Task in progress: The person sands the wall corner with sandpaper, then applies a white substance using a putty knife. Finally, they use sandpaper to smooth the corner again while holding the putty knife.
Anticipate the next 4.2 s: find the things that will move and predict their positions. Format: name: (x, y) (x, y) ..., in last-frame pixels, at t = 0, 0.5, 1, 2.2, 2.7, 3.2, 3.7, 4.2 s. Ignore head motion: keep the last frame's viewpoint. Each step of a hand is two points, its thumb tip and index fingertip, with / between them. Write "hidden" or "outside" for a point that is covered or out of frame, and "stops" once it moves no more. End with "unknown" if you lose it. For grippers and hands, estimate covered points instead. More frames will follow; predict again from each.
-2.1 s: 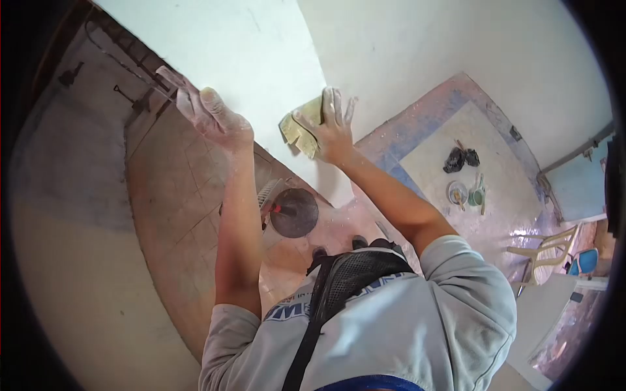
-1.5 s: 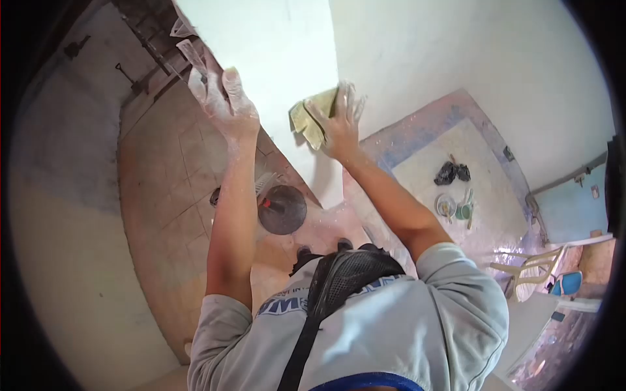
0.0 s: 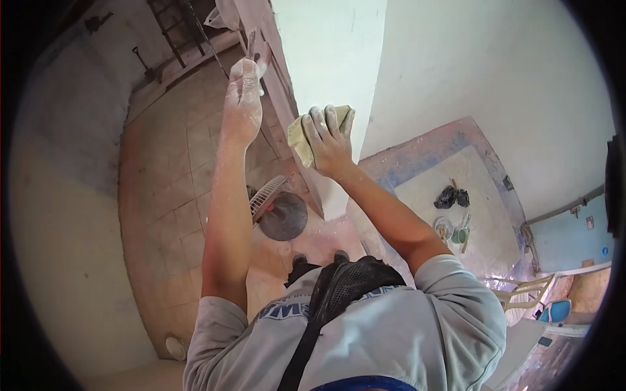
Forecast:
yellow-backed sandpaper sheet: (315, 132) (300, 99) (299, 100) (294, 44) (309, 84) (305, 67) (284, 27) hidden
metal putty knife: (250, 53) (252, 59) (255, 65) (260, 78) (261, 70) (266, 79) (265, 90) (265, 84)
left hand: (241, 61)/(258, 57) (247, 65)/(264, 64) (245, 73)/(267, 67) (253, 78)/(273, 80) (256, 82)/(268, 79) (262, 89)/(282, 85) (264, 90)/(275, 85) (262, 87)/(273, 81)
right hand: (300, 144)/(302, 115) (286, 114)/(284, 76) (286, 115)/(286, 78) (268, 66)/(281, 13) (288, 95)/(298, 50) (279, 78)/(288, 30) (271, 45)/outside unknown

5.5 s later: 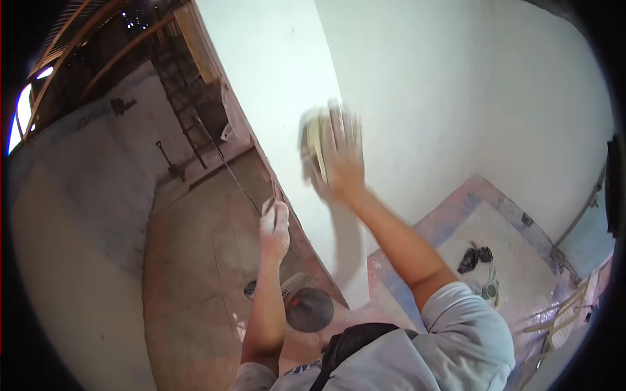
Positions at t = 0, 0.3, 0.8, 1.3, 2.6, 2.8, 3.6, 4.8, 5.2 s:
yellow-backed sandpaper sheet: (326, 142) (333, 180) (350, 232) (328, 186) (326, 206) (351, 256) (346, 248) (348, 231) (352, 238)
metal putty knife: (275, 200) (270, 199) (243, 150) (242, 150) (235, 159) (233, 163) (245, 144) (256, 172) (254, 173)
left hand: (278, 204)/(282, 195) (276, 200)/(277, 193) (281, 159)/(254, 140) (260, 165)/(245, 141) (241, 153)/(238, 138) (246, 153)/(243, 137) (256, 157)/(248, 132) (288, 166)/(270, 154) (285, 166)/(264, 151)
right hand: (310, 157)/(327, 114) (314, 192)/(333, 159) (340, 228)/(362, 211) (304, 201)/(322, 176) (304, 219)/(321, 196) (347, 252)/(364, 243) (337, 251)/(348, 234) (335, 242)/(343, 219) (339, 246)/(347, 226)

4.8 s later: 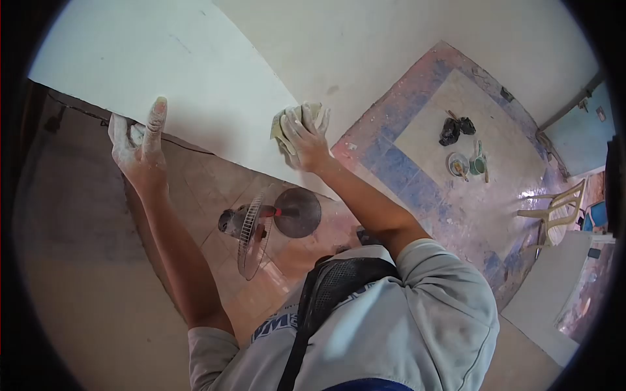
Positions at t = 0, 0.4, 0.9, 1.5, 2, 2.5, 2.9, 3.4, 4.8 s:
yellow-backed sandpaper sheet: (293, 131) (302, 138) (305, 144) (304, 151) (281, 148) (288, 148) (255, 96) (132, 36) hidden
metal putty knife: (130, 129) (132, 130) (136, 133) (99, 101) (96, 96) (94, 98) (97, 95) (98, 103) (104, 97)
left hand: (160, 99)/(143, 95) (158, 100)/(137, 95) (157, 100)/(143, 95) (115, 102)/(110, 81) (105, 101)/(100, 70) (106, 103)/(98, 72) (113, 101)/(115, 68) (116, 92)/(113, 69) (116, 100)/(111, 71)
right hand: (283, 149)/(282, 119) (290, 152)/(291, 125) (290, 158)/(295, 131) (295, 157)/(312, 131) (268, 159)/(279, 132) (273, 158)/(281, 132) (235, 123)/(243, 88) (103, 108)/(83, 57) unknown

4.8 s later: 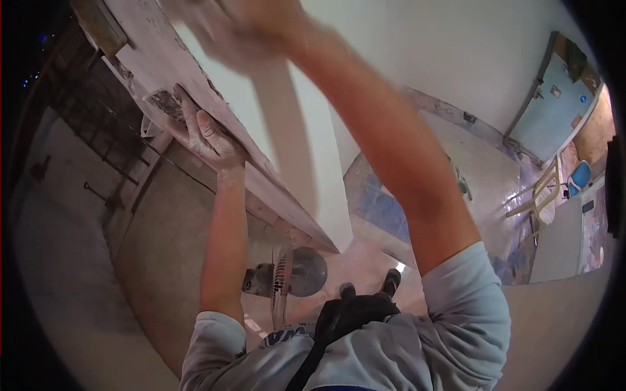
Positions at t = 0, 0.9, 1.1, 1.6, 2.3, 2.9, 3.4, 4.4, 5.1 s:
yellow-backed sandpaper sheet: hidden (284, 123) (339, 218) (438, 264) (446, 210) (460, 201) (452, 203) (295, 110) (326, 196)
metal putty knife: (174, 110) (164, 113) (167, 114) (268, 193) (433, 176) (452, 174) (436, 175) (172, 156) (139, 149)
left hand: (197, 114)/(180, 87) (196, 122)/(181, 99) (197, 119)/(183, 93) (272, 197)/(256, 177) (442, 181)/(443, 179) (337, 135)/(331, 91) (386, 224)/(389, 225) (196, 140)/(183, 91) (187, 139)/(169, 123)
right hand: (178, 29)/outside (261, 162)/(260, 119) (333, 212)/(338, 199) (441, 259)/(440, 264) (454, 194)/(442, 198) (470, 187)/(460, 189) (457, 185)/(446, 193) (247, 163)/(284, 93) (309, 210)/(320, 192)

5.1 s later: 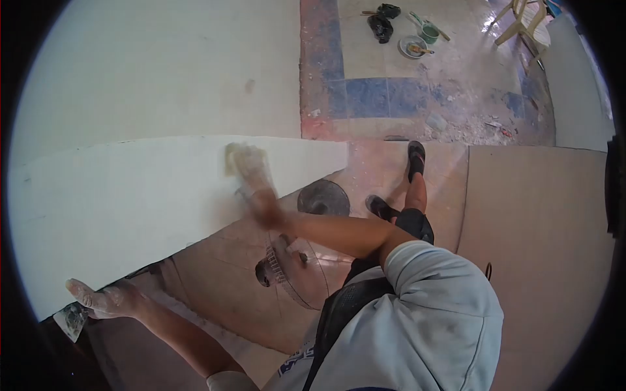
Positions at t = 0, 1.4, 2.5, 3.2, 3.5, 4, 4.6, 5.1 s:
yellow-backed sandpaper sheet: (245, 163) (27, 229) (87, 157) hidden hidden hidden hidden hidden
metal putty knife: (77, 316) (97, 282) (114, 325) hidden hidden hidden hidden hidden
left hand: (87, 266)/(70, 278) (84, 283)/(80, 260) (99, 309)/(99, 301) unknown

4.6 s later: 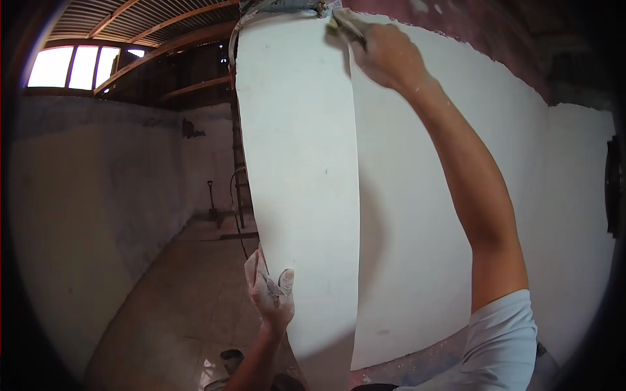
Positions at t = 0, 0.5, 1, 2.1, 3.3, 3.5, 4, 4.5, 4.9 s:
yellow-backed sandpaper sheet: (343, 28) (329, 36) (311, 48) (303, 35) (330, 38) (286, 85) (242, 304) (308, 304) (336, 293)
metal putty knife: (268, 276) (267, 275) (267, 275) (268, 323) (278, 320) (260, 315) (224, 311) (228, 256) (307, 30)
left hand: (293, 269)/(266, 246) (292, 269)/(265, 246) (292, 271)/(266, 246) (291, 322)/(272, 302) (291, 320)/(290, 298) (270, 308)/(285, 288) (235, 294)/(245, 278) (306, 299)/(305, 290) (339, 284)/(337, 275)
right hand: (347, 43)/(360, 47) (340, 50)/(339, 36) (320, 62)/(321, 48) (305, 44)/(307, 34) (314, 46)/(344, 59) (284, 103)/(283, 76) (246, 335)/(237, 274) (222, 234)/(213, 224) (297, 32)/(307, 25)

